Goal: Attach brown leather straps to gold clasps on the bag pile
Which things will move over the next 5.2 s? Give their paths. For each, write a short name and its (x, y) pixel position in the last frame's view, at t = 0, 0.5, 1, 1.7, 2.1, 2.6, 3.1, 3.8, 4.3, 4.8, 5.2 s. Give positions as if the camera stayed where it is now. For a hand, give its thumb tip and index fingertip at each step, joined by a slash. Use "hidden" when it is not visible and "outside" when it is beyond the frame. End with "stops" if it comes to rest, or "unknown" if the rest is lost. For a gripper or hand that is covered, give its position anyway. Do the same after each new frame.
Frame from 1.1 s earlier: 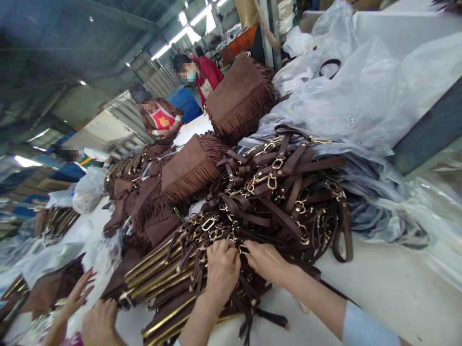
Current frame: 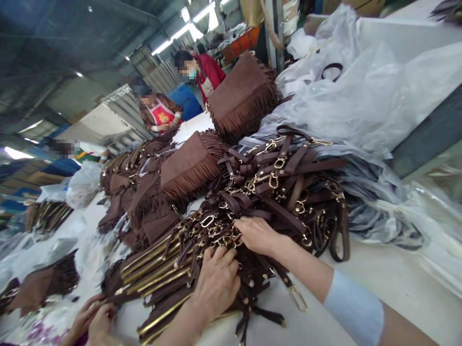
brown leather strap with gold clasp: (338, 299) (338, 299) (338, 299) (338, 299) (344, 315) outside outside (287, 325) (269, 312) stops
left hand: (238, 272)/(238, 272) (239, 280)/(234, 277) (228, 271)/(240, 266) (237, 271)/(241, 264) (239, 267)/(244, 267) (240, 268)/(244, 269) (240, 268)/(244, 269) (242, 270)/(245, 266) (238, 269)/(244, 267) (236, 270)/(243, 268) (237, 267)/(243, 271)
right hand: (245, 236)/(237, 235) (252, 260)/(244, 262) (242, 270)/(242, 268) (242, 269)/(242, 269) (300, 280)/(296, 271) (296, 303)/(297, 299) (274, 297)/(271, 296) (248, 282)/(246, 276) (257, 286)/(250, 283) (255, 276)/(249, 275) (254, 271)/(246, 266)

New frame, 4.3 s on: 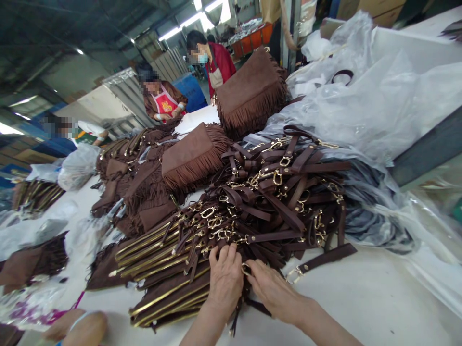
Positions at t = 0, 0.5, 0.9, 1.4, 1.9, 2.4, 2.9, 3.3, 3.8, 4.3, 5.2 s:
brown leather strap with gold clasp: (264, 300) (261, 298) (259, 298) (274, 275) (278, 281) (267, 265) (249, 255) (235, 261) (237, 249) (241, 256) (241, 256)
left hand: (234, 260)/(240, 258) (233, 260)/(240, 259) (234, 258)/(239, 262) (232, 256)/(238, 263) (232, 254)/(237, 260) (226, 286)/(230, 275) (253, 305)/(266, 286) (228, 308)/(239, 293) (226, 268)/(233, 251) (224, 273)/(232, 250) (234, 274)/(236, 265)
right hand: (252, 277)/(245, 274) (250, 268)/(244, 266) (249, 263)/(242, 258) (243, 255)/(235, 250) (242, 260)/(234, 256) (240, 250)/(237, 245) (233, 243)/(226, 242) (230, 240)/(223, 241) (245, 233)/(236, 236) (246, 276)/(239, 268) (250, 270)/(244, 270)

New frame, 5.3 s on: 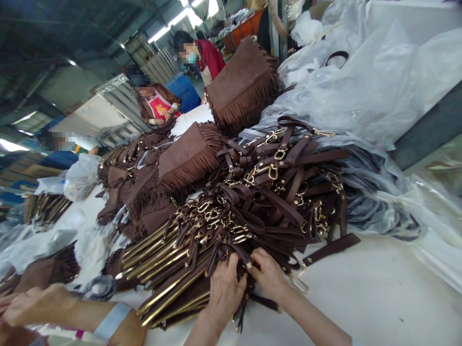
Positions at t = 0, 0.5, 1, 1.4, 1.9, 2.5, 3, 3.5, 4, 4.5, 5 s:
brown leather strap with gold clasp: (279, 259) (279, 259) (279, 259) (279, 259) (284, 286) (308, 314) (289, 318) (300, 323) (269, 293) (270, 281) (283, 266)
right hand: (252, 267)/(247, 267) (246, 265)/(245, 267) (273, 281)/(259, 276) (297, 275)/(294, 274) (300, 323)/(293, 324) (298, 283)/(290, 292) (287, 272)/(271, 268) (267, 272)/(263, 274) (256, 277)/(253, 279) (250, 266)/(252, 269) (251, 258)/(247, 258)

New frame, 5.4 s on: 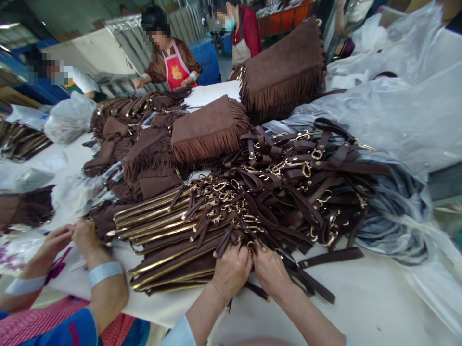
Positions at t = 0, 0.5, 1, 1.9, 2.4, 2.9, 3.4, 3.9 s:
brown leather strap with gold clasp: (284, 263) (263, 255) (243, 250) (241, 244) stops
brown leather strap with gold clasp: (315, 284) hidden hidden hidden (313, 288) (360, 325) (348, 341) (291, 300)
left hand: (247, 253)/(247, 254) (245, 267)/(248, 258) (267, 325)/(276, 308) (241, 258)/(244, 247) (236, 264)/(243, 258) (239, 268)/(245, 257) (237, 266)/(246, 256) (248, 265)/(247, 253)
right hand: (257, 251)/(251, 246) (263, 237)/(257, 240) (244, 220)/(242, 225) (266, 229)/(253, 226) (304, 281)/(301, 278) (305, 288)/(302, 281) (300, 284)/(290, 288) (265, 275)/(259, 264)

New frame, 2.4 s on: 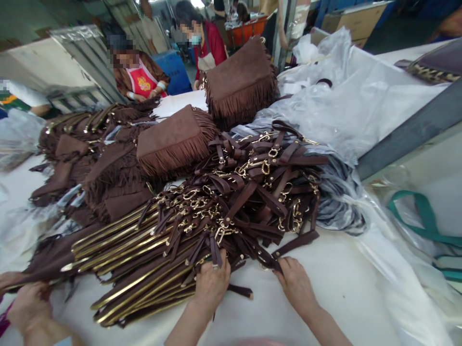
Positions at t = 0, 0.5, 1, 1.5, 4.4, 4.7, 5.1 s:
brown leather strap with gold clasp: (290, 276) (328, 298) (317, 316) (268, 291) (269, 271) (259, 271) (270, 276)
left hand: (218, 269)/(225, 262) (221, 273)/(226, 261) (218, 272)/(227, 260) (229, 268)/(228, 256) (218, 261)/(225, 257) (223, 262)/(226, 254) (208, 295)/(224, 276)
right hand: (282, 271)/(279, 269) (283, 277)/(280, 271) (275, 275)/(269, 281) (243, 274)/(238, 265) (233, 256)/(227, 245) (240, 261)/(232, 257) (229, 242)/(225, 240)

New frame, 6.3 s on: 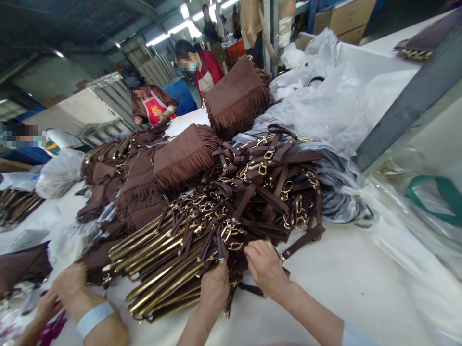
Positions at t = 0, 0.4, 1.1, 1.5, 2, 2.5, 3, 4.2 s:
brown leather strap with gold clasp: (302, 242) (302, 242) (302, 242) (302, 242) (302, 242) (304, 241) (321, 289) (260, 286)
left hand: (223, 267)/(229, 261) (218, 269)/(226, 255) (220, 268)/(227, 261) (223, 266)/(227, 261) (233, 262)/(235, 254) stops
right hand: (248, 255)/(243, 256) (237, 260)/(238, 264) (237, 264)/(235, 261) (241, 262)/(235, 263) (242, 256)/(237, 259) (288, 268)/(275, 263) (284, 258)/(280, 265) (250, 273)/(246, 274)

